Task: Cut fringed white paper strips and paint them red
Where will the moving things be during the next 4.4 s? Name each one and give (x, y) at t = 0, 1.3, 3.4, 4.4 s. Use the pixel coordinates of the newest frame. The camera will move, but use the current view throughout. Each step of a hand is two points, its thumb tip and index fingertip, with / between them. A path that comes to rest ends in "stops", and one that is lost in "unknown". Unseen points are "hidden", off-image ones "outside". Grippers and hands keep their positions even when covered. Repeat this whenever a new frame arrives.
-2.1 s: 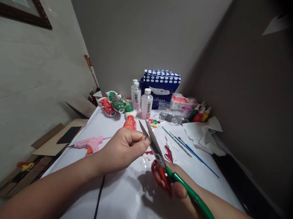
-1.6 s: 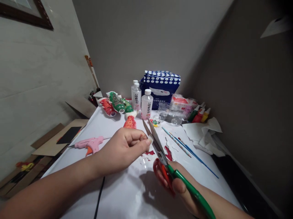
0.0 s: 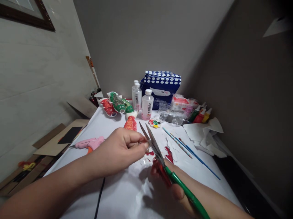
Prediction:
small whitish translucent strip: (149, 144) (150, 132) (149, 141) (150, 141)
left hand: (149, 146)/(142, 158) (148, 133)/(143, 146) (149, 140)/(141, 148) (149, 144)/(140, 154)

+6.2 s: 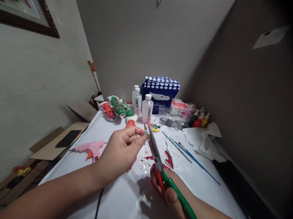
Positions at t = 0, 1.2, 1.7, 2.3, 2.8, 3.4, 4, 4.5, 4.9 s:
left hand: (147, 135)/(146, 140) (147, 139)/(147, 143) (146, 136)/(144, 139) (142, 136)/(142, 139) (147, 138)/(146, 141) (148, 136)/(147, 142) (146, 143)/(144, 153) (147, 143)/(148, 147) (146, 138)/(146, 141)
right hand: (174, 191)/(156, 189) (156, 178)/(151, 168) (165, 186)/(162, 189) (156, 184)/(163, 187) (173, 189)/(157, 179) (179, 188)/(156, 182) (180, 188)/(159, 184) (184, 188)/(157, 192) (174, 181)/(160, 182)

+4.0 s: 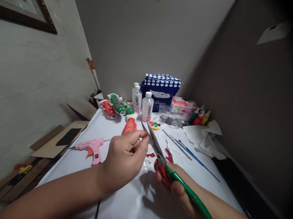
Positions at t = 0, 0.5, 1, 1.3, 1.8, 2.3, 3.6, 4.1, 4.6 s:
large scissors with green and red handles: (164, 165) (163, 165) (163, 160) (162, 165) (163, 166) (164, 162) (164, 159) (162, 161) (165, 159)
left hand: (146, 141)/(144, 151) (147, 141)/(148, 146) (147, 136)/(147, 139) (147, 137)/(147, 141) (146, 142)/(147, 140) (148, 136)/(148, 141) (153, 134)/(149, 140) (152, 132)/(148, 141) (149, 135)/(142, 148)
right hand: (181, 186)/(160, 182) (185, 186)/(157, 189) (175, 180)/(160, 179) (186, 182)/(156, 190) (186, 182)/(157, 193) (184, 185)/(165, 184) (180, 180)/(169, 185) (183, 186)/(157, 181) (177, 180)/(164, 179)

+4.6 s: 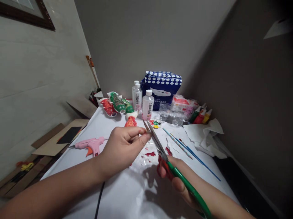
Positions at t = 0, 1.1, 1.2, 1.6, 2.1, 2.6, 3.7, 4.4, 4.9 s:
left hand: (149, 135)/(143, 148) (152, 137)/(146, 144) (151, 139)/(145, 148) (149, 141)/(141, 152) (147, 142)/(130, 150) (151, 132)/(144, 144) (150, 135)/(143, 149) (149, 139)/(142, 153) (149, 139)/(139, 153)
right hand: (178, 181)/(164, 179) (179, 185)/(163, 187) (184, 188)/(160, 182) (184, 189)/(160, 181) (183, 180)/(167, 183) (172, 185)/(161, 188) (185, 186)/(164, 190) unknown

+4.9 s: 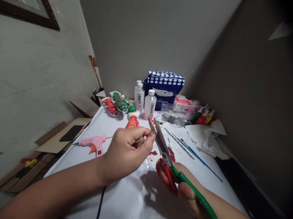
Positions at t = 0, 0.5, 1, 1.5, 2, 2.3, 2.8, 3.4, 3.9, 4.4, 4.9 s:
large scissors with green and red handles: (168, 163) (169, 164) (168, 165) (170, 165) (187, 152) (185, 151) (183, 130) (181, 133) (161, 140) (152, 139) (158, 133)
small whitish translucent strip: (154, 134) (151, 136) (149, 137) (148, 138) (161, 165) hidden hidden hidden hidden hidden hidden
left hand: (152, 137)/(142, 151) (149, 140)/(139, 150) (147, 141)/(139, 151) (146, 143)/(140, 154) (158, 169)/(161, 177) (159, 168)/(158, 173) (145, 141)/(141, 146) (140, 141)/(138, 145) (148, 173)/(150, 165) (140, 184)/(148, 164) (139, 186)/(147, 166)
right hand: (193, 192)/(166, 184) (187, 193)/(172, 186) (179, 190)/(175, 187) (179, 191)/(174, 188) (162, 166)/(169, 165) (171, 156)/(173, 156) (184, 143)/(185, 142) (185, 143)/(180, 139) (164, 150)/(164, 148) (153, 144)/(156, 143) (157, 145)/(159, 142)

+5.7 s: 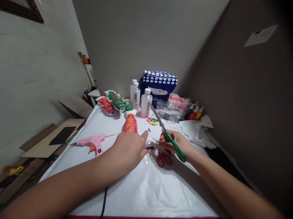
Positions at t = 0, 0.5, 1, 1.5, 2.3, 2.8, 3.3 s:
large scissors with green and red handles: (165, 131) (177, 127) (177, 130) (175, 131) (161, 154) (163, 152) (166, 150)
clear plastic scrap: (152, 144) (163, 136) (168, 138) (162, 122) (164, 117) (165, 120) (165, 121)
left hand: (147, 148)/(146, 136) (159, 145)/(153, 157) (162, 151)/(158, 160) (155, 131)/(148, 140) (152, 123)/(147, 143) (152, 129)/(149, 150) (154, 125)/(152, 141)
right hand: (159, 144)/(162, 141) (172, 134)/(162, 142) (164, 144)/(166, 144) (177, 140)/(167, 150) (170, 168)/(149, 166) unknown

